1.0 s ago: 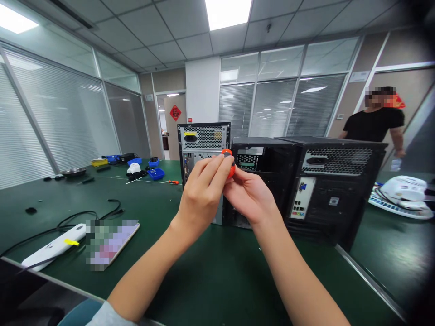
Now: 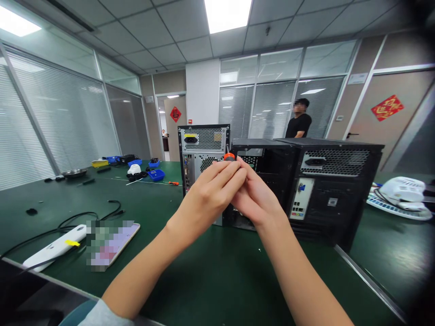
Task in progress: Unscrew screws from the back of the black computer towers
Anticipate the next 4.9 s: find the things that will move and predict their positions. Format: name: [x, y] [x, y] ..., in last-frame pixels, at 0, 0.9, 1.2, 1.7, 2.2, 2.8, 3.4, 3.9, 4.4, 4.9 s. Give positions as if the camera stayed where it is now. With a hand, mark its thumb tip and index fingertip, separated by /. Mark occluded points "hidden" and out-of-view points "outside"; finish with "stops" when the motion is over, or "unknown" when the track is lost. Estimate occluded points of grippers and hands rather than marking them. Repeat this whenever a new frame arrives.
orange and gray screwdriver: [230, 160] [230, 169] [228, 170] [228, 167] [230, 164] [228, 164] [225, 164] [227, 163] [228, 161] [226, 157]
left hand: [237, 183]/[249, 173] [233, 188]/[241, 166] [233, 181]/[226, 169] [224, 178]/[230, 162] [226, 177]/[234, 159] [235, 178]/[232, 157] [236, 174]/[224, 163] [233, 174]/[228, 163] [224, 173]/[233, 160] [221, 175]/[234, 163]
right hand: [235, 158]/[231, 159] [230, 159]/[228, 163] [230, 159]/[227, 164] [227, 159]/[226, 156] [229, 161]/[226, 147] [225, 164]/[223, 146] [229, 160]/[227, 155] [227, 156]/[224, 155] [227, 157]/[224, 147] [224, 163]/[223, 148]

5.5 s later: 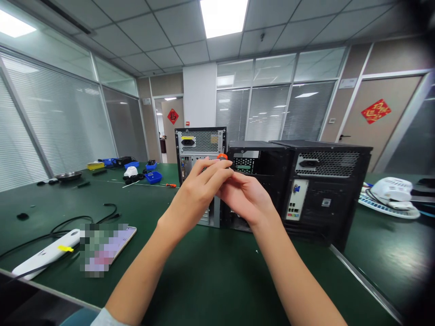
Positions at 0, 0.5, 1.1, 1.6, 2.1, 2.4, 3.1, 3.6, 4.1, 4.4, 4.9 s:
left hand: [218, 181]/[234, 174] [221, 185]/[236, 178] [210, 180]/[233, 173] [231, 183]/[215, 168] [228, 178]/[217, 169] [226, 177]/[218, 167] [216, 176]/[222, 164] [214, 175]/[227, 164] [212, 176]/[229, 166] [210, 176]/[228, 167] [212, 179]/[232, 170]
right hand: [225, 170]/[221, 158] [228, 162]/[225, 163] [221, 159]/[221, 164] [222, 156]/[219, 166] [221, 157]/[218, 162] [223, 158]/[220, 161] [221, 160]/[219, 159] [220, 163]/[223, 162] [219, 166]/[222, 161] [221, 164]/[222, 163] [223, 155]/[219, 163]

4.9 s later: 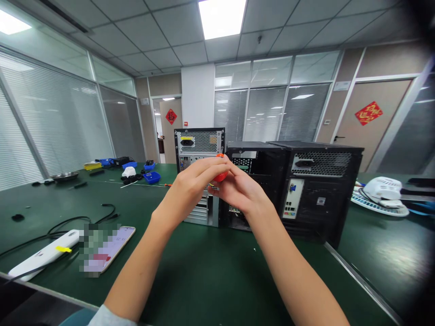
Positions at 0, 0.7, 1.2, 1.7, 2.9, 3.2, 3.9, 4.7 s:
left hand: [212, 178]/[231, 169] [239, 180]/[218, 164] [233, 175]/[219, 167] [232, 176]/[228, 164] [220, 176]/[232, 166] [217, 176]/[231, 168] [216, 178]/[232, 172] [215, 181]/[232, 175]
right hand: [222, 154]/[219, 162] [223, 155]/[218, 162] [223, 158]/[219, 160] [226, 162]/[221, 160] [221, 164]/[222, 159] [220, 166]/[221, 160] [225, 161]/[222, 161] [218, 157]/[218, 161]

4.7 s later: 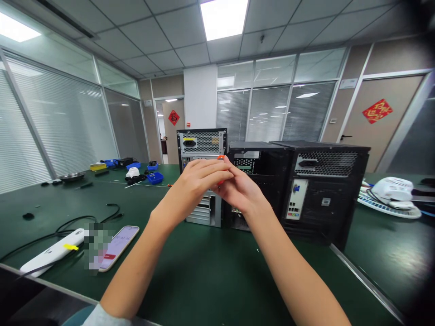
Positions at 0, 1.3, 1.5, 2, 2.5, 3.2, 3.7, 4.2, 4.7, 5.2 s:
left hand: [217, 182]/[233, 176] [232, 178]/[217, 177] [233, 179]/[219, 172] [223, 179]/[222, 167] [213, 179]/[222, 167] [215, 180]/[227, 168] [214, 182]/[226, 171] [216, 185]/[229, 175] stops
right hand: [220, 158]/[220, 162] [222, 156]/[219, 162] [223, 158]/[218, 161] [222, 161]/[218, 159] [220, 164]/[219, 162] [220, 166]/[221, 163] [221, 169]/[217, 161] [223, 172]/[219, 165] [225, 162]/[220, 164] [222, 159]/[222, 164]

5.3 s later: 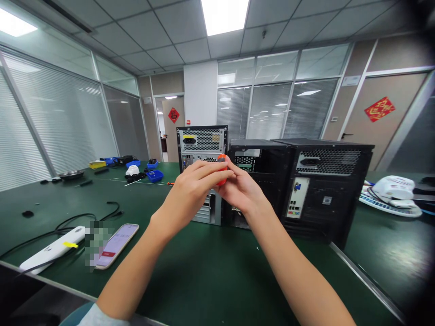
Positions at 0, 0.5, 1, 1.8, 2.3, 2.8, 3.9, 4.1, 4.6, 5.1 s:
left hand: [217, 182]/[233, 174] [234, 181]/[208, 166] [234, 174]/[213, 172] [238, 178]/[219, 169] [235, 178]/[220, 166] [226, 176]/[224, 166] [217, 178]/[229, 169] [217, 180]/[230, 170] [213, 181]/[227, 176] [215, 183]/[231, 177]
right hand: [222, 156]/[223, 161] [223, 154]/[222, 159] [221, 154]/[220, 161] [224, 158]/[217, 156] [224, 160]/[214, 155] [223, 163]/[214, 154] [222, 165]/[220, 163] [221, 165]/[220, 164] [219, 168]/[215, 160] [219, 171]/[218, 163]

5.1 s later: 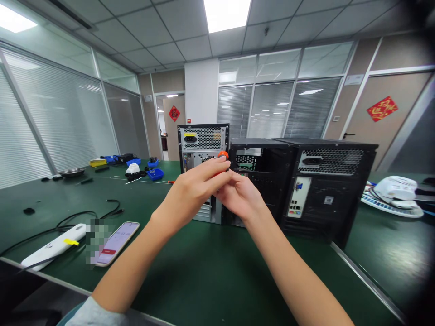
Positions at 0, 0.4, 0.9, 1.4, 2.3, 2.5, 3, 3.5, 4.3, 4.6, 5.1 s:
orange and gray screwdriver: [223, 160] [224, 160] [222, 161] [222, 161] [218, 168] [218, 167] [218, 165] [218, 163] stops
left hand: [217, 181]/[233, 176] [219, 183]/[234, 178] [220, 187]/[228, 186] [216, 186]/[229, 184] [233, 173]/[208, 171] [233, 173]/[211, 174] [231, 175]/[211, 173] [225, 174]/[212, 164] [223, 175]/[216, 159] [221, 174]/[220, 159] [213, 173]/[224, 158]
right hand: [221, 170]/[220, 162] [222, 170]/[221, 166] [229, 159]/[221, 165] [220, 154]/[220, 164] [220, 152]/[220, 161] [220, 152]/[217, 159] [220, 152]/[218, 159] [220, 153]/[219, 158] [221, 156]/[217, 155] [223, 158]/[218, 155] [222, 160]/[219, 155]

